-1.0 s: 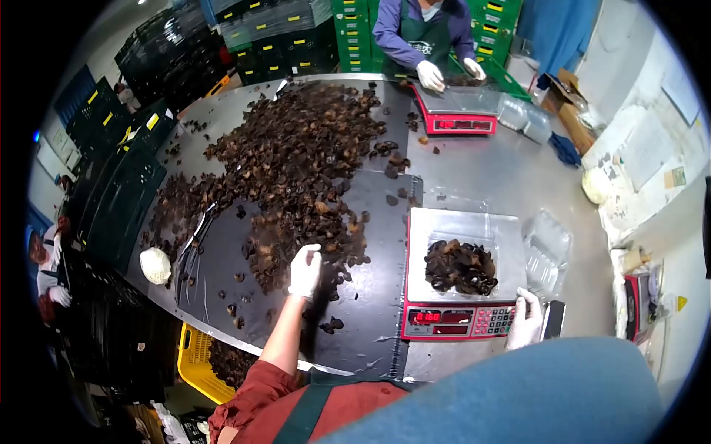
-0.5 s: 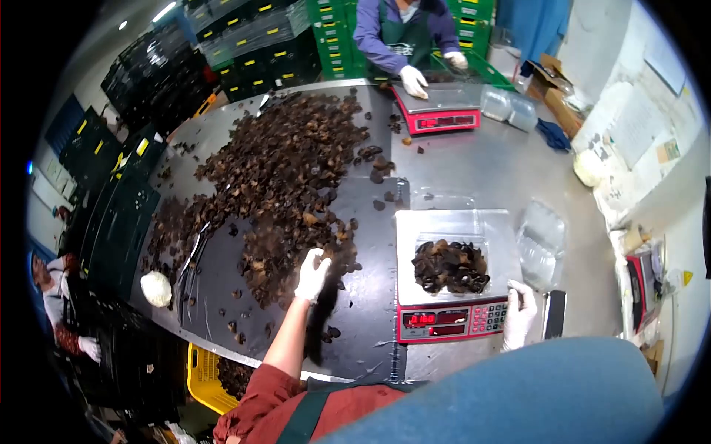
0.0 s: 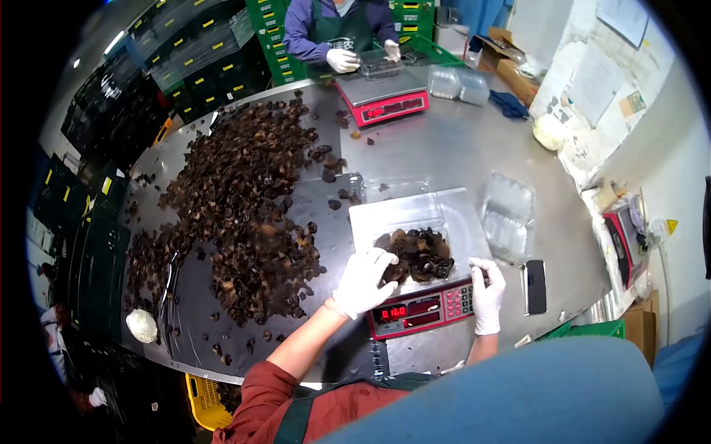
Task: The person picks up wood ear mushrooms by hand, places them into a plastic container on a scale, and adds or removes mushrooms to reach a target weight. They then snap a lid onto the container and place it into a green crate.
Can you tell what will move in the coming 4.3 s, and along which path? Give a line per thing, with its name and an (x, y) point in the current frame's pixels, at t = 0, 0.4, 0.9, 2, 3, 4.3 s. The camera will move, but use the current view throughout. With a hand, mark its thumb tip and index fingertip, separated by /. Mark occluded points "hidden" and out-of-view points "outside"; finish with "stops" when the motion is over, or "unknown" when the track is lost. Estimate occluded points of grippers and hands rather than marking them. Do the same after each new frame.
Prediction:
clear plastic clamshell container of mushrooms: (414, 252) (414, 252) (415, 250) (410, 295) (406, 300) (490, 372)
left hand: (391, 285)/(394, 263) (341, 281)/(330, 258) (363, 269)/(365, 257) (361, 325)/(352, 320) (359, 327)/(353, 319) (414, 402)/(431, 388)
right hand: (475, 269)/(473, 261) (477, 244)/(475, 235) (465, 211)/(458, 200) (444, 328)/(450, 318) (442, 331)/(446, 323) (530, 387)/(542, 370)

